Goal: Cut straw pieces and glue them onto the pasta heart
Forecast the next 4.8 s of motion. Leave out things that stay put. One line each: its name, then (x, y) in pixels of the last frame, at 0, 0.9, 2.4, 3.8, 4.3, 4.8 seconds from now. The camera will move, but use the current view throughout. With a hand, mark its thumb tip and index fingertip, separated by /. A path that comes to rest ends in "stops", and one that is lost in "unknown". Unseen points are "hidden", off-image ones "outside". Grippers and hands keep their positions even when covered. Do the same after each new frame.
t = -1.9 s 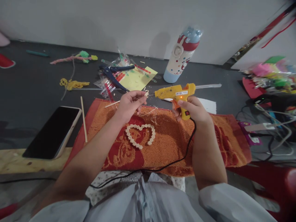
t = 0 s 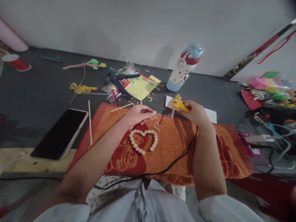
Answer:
small flower-shaped cluster of beige pieces: (155, 112) (154, 118) (154, 108) (155, 111) stops
left hand: (155, 114)/(154, 115) (155, 121)/(154, 121) (155, 111)/(154, 111) (156, 113)/(154, 113) (157, 112)/(154, 111) (158, 110)/(155, 111)
right hand: (179, 111)/(181, 104) (138, 100)/(138, 101) (160, 113)/(160, 107) (159, 112)/(166, 111) (159, 111)/(161, 111) (159, 110)/(157, 111)

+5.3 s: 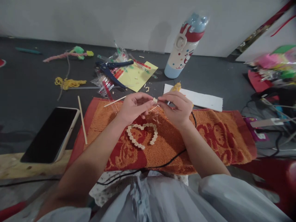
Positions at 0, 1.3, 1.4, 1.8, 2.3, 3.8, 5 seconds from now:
yellow hot glue gun: (177, 89) (177, 89) (177, 89) (177, 89) (177, 89) (193, 77) (181, 90)
small flower-shaped cluster of beige pieces: (155, 100) (154, 101) (154, 100) (154, 105) (155, 103) (151, 98) (147, 94)
left hand: (155, 102)/(154, 101) (155, 102)/(153, 104) (155, 101)/(153, 103) (153, 104)/(151, 109) (154, 104)/(153, 106) (150, 99)/(148, 101) (148, 96)/(146, 98)
right hand: (157, 100)/(156, 101) (155, 101)/(155, 103) (155, 101)/(155, 102) (153, 107)/(153, 104) (153, 104)/(154, 103) (188, 85)/(185, 89) (181, 98)/(177, 109)

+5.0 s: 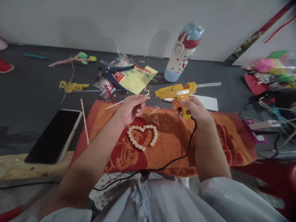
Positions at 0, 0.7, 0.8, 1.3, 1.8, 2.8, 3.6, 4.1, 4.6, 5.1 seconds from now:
yellow hot glue gun: (180, 93) (181, 93) (182, 93) (182, 94) (182, 93) (181, 94) (179, 93) (172, 97) (174, 91) (174, 91)
small flower-shaped cluster of beige pieces: (148, 97) (148, 96) (148, 96) (148, 96) (148, 96) (148, 96) (146, 96) (151, 103) stops
left hand: (148, 98)/(147, 100) (148, 98)/(147, 100) (148, 98)/(147, 100) (149, 99)/(146, 100) (149, 99)/(147, 100) (149, 100)/(146, 100) (147, 99)/(146, 100) (150, 106)/(148, 106) stops
right hand: (179, 100)/(177, 111) (180, 100)/(178, 110) (180, 100)/(178, 110) (180, 101)/(178, 111) (181, 100)/(178, 110) (181, 100)/(178, 109) (176, 102)/(180, 96) (176, 102)/(179, 98) (153, 94)/(151, 95) (150, 94)/(147, 95)

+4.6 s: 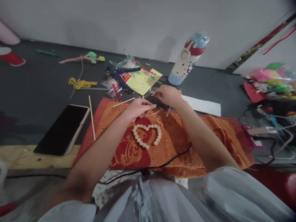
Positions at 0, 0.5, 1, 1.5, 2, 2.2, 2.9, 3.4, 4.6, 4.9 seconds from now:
small flower-shaped cluster of beige pieces: (155, 105) (155, 105) (157, 101) (159, 102) (161, 103) (160, 103) (160, 104) (162, 106) stops
tiny cut straw piece: hidden (152, 92) (161, 104) (164, 103) (162, 104) (162, 104) hidden hidden hidden hidden
left hand: (155, 107)/(154, 108) (154, 106)/(154, 108) (156, 102)/(155, 103) (159, 103)/(157, 104) (159, 104)/(157, 105) (159, 104)/(157, 105) (160, 105)/(157, 106) (165, 107)/(159, 109) (166, 108)/(159, 108) (165, 106)/(160, 106)
right hand: (158, 95)/(156, 96) (156, 95)/(153, 95) (162, 106)/(161, 101) (164, 103)/(165, 103) (163, 103)/(165, 103) (163, 104)/(164, 104) (162, 104)/(162, 106) (162, 109)/(159, 106) stops

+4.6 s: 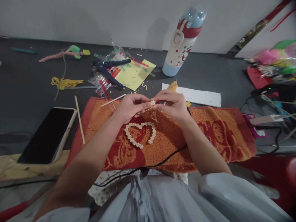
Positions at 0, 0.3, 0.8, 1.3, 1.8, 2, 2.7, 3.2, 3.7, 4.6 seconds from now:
small flower-shaped cluster of beige pieces: (153, 102) (154, 101) (153, 101) (154, 101) (155, 100) (155, 100) (152, 102) (154, 100) (154, 102) (148, 96)
left hand: (156, 105)/(150, 105) (155, 103)/(150, 102) (152, 102)/(152, 103) (152, 103)/(152, 105) (153, 102)/(152, 100) (153, 102)/(153, 99) (151, 103)/(150, 103) (153, 103)/(152, 101) (152, 104)/(153, 103) (146, 100)/(146, 98)
right hand: (152, 106)/(150, 103) (153, 104)/(151, 101) (153, 103)/(150, 101) (153, 103)/(150, 101) (153, 103)/(152, 100) (153, 103)/(153, 99) (154, 103)/(152, 104) (156, 103)/(164, 100) (155, 104)/(166, 101) (153, 101)/(160, 98)

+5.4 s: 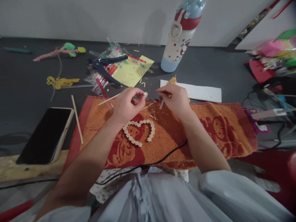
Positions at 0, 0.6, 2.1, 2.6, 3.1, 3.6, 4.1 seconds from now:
small flower-shaped cluster of beige pieces: (145, 94) (150, 98) (152, 101) (152, 103) (151, 102) (152, 100) (148, 94)
left hand: (143, 97)/(143, 96) (147, 100)/(147, 98) (154, 101)/(148, 103) (153, 102)/(150, 103) (153, 103)/(149, 104) (153, 101)/(151, 102) (150, 94)/(150, 98)
right hand: (158, 92)/(159, 96) (150, 101)/(149, 100) (156, 100)/(154, 104) (153, 102)/(155, 105) (153, 101)/(155, 103) (162, 89)/(161, 92) (160, 90)/(160, 91)

